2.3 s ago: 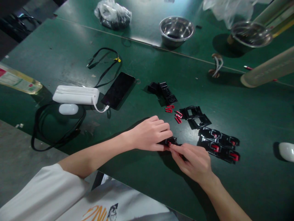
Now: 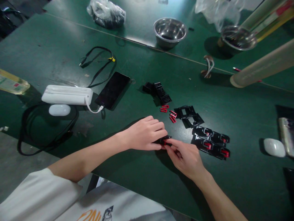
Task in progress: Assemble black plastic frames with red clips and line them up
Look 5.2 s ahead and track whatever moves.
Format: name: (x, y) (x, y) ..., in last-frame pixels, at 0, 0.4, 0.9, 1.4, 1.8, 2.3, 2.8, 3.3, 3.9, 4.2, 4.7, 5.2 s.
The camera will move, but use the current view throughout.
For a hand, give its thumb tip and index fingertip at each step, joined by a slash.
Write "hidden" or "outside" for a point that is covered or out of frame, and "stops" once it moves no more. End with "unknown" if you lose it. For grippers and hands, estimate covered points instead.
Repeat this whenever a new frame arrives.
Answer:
black plastic frame with red clip: (164, 141) (164, 140) (164, 141) (164, 141) (164, 141) (164, 141) (164, 141) (164, 141) (165, 141) (168, 140) (169, 142) (172, 140)
left hand: (163, 145)/(162, 136) (163, 145)/(162, 136) (164, 145)/(162, 136) (163, 145)/(162, 136) (163, 145)/(162, 136) (163, 145)/(162, 136) (163, 145)/(162, 136) (163, 145)/(162, 136) (162, 144)/(164, 136) (162, 147)/(165, 133) (156, 146)/(158, 132) (155, 140)/(160, 132)
right hand: (167, 146)/(164, 142) (167, 146)/(165, 142) (166, 146)/(164, 142) (166, 146)/(164, 141) (167, 146)/(164, 142) (166, 146)/(164, 142) (166, 146)/(164, 142) (167, 146)/(163, 142) (168, 147)/(164, 141) (171, 150)/(168, 145) (163, 166)/(162, 165) (161, 162)/(161, 164)

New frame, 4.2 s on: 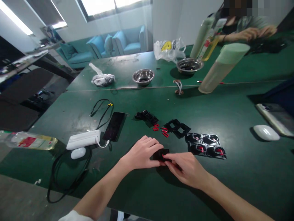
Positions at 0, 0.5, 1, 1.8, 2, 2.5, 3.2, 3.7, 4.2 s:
black plastic frame with red clip: (161, 154) (164, 155) (166, 153) (174, 150) (174, 150) (174, 150) (180, 147) stops
left hand: (163, 162)/(162, 149) (158, 163)/(156, 149) (156, 158)/(157, 149) (165, 155)/(163, 144) (167, 155)/(165, 143) (162, 151)/(160, 141) (127, 136)/(123, 129) (128, 136)/(122, 128) (127, 135)/(122, 126)
right hand: (168, 162)/(164, 159) (166, 180)/(166, 180) (165, 178)/(167, 180) (164, 174)/(168, 180) (164, 172)/(166, 178) (165, 168)/(161, 165) (169, 158)/(166, 154) (171, 158)/(167, 154) (172, 157)/(167, 154)

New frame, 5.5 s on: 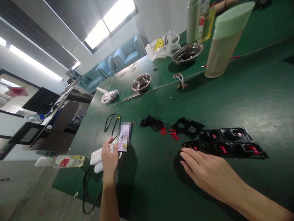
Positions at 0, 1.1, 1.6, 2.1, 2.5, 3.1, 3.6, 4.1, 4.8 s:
left hand: (116, 143)/(113, 138) (120, 143)/(114, 136) (119, 142)/(110, 136) (132, 144)/(131, 139) (150, 131)/(146, 122) (154, 121)/(151, 114) (153, 122)/(151, 115) (156, 127)/(156, 123) (162, 131)/(159, 125)
right hand: (185, 161)/(181, 156) (186, 160)/(182, 156) (185, 161)/(181, 157) (181, 164)/(182, 166) (181, 163)/(183, 167) (175, 163)/(177, 168) (171, 169)/(173, 174) (177, 174)/(178, 181) (178, 179)/(179, 185)

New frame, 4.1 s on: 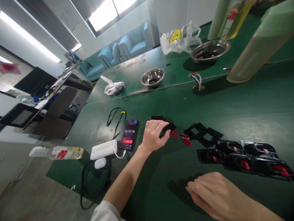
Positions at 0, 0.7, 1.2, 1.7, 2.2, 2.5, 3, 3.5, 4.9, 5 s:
black plastic frame: (168, 128) (170, 128) (168, 128) (168, 129) (169, 129) (169, 129) (168, 129) (168, 129) (171, 149) (171, 152)
left hand: (168, 129)/(169, 125) (175, 134)/(171, 127) (174, 134)/(169, 125) (175, 134)/(170, 126) (173, 132)/(168, 125) (173, 132)/(169, 126) (172, 131)/(170, 125) (172, 131)/(169, 124) (173, 152)/(172, 145) (173, 155)/(172, 150)
right hand: (192, 186)/(190, 192) (193, 191)/(191, 196) (189, 187)/(188, 192) (187, 185)/(187, 189) (187, 186)/(187, 190) (187, 186)/(189, 192) (188, 186)/(189, 192) (187, 186)/(189, 191) (188, 180)/(189, 186) (189, 178)/(189, 183)

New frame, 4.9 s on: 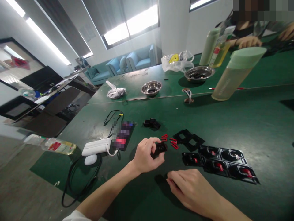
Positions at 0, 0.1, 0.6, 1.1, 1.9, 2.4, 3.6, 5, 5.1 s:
black plastic frame: (159, 148) (159, 151) (160, 156) (161, 156) (162, 157) (160, 159) (163, 166) stops
left hand: (160, 151)/(160, 145) (160, 154)/(160, 149) (162, 159)/(163, 152) (163, 159)/(163, 152) (163, 159)/(165, 151) (161, 162)/(161, 154) (169, 172)/(166, 161) (166, 170)/(165, 163) (166, 169)/(165, 163)
right hand: (171, 178)/(171, 184) (171, 175)/(171, 181) (172, 175)/(172, 181) (171, 171)/(173, 176) (171, 174)/(169, 178) (170, 172)/(170, 174) (171, 171)/(167, 161) stops

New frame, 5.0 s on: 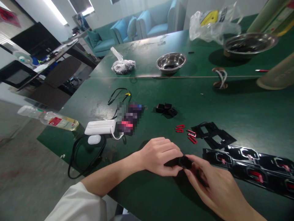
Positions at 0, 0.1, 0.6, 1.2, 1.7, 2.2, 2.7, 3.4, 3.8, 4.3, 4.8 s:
left hand: (181, 166)/(181, 158) (181, 165)/(181, 158) (181, 165)/(177, 158) (180, 164)/(179, 157) (180, 164)/(179, 157) (180, 164)/(179, 157) (184, 167)/(180, 157) (180, 163)/(181, 157) (180, 162)/(180, 158) (179, 161)/(180, 157) (176, 158)/(180, 156)
right hand: (189, 170)/(186, 157) (189, 169)/(186, 156) (189, 168)/(185, 157) (190, 168)/(185, 156) (191, 167)/(184, 155) (191, 167)/(183, 154) (191, 167)/(184, 155) (188, 169)/(183, 153) (190, 168)/(183, 155) (188, 169)/(184, 159) (186, 172)/(186, 168)

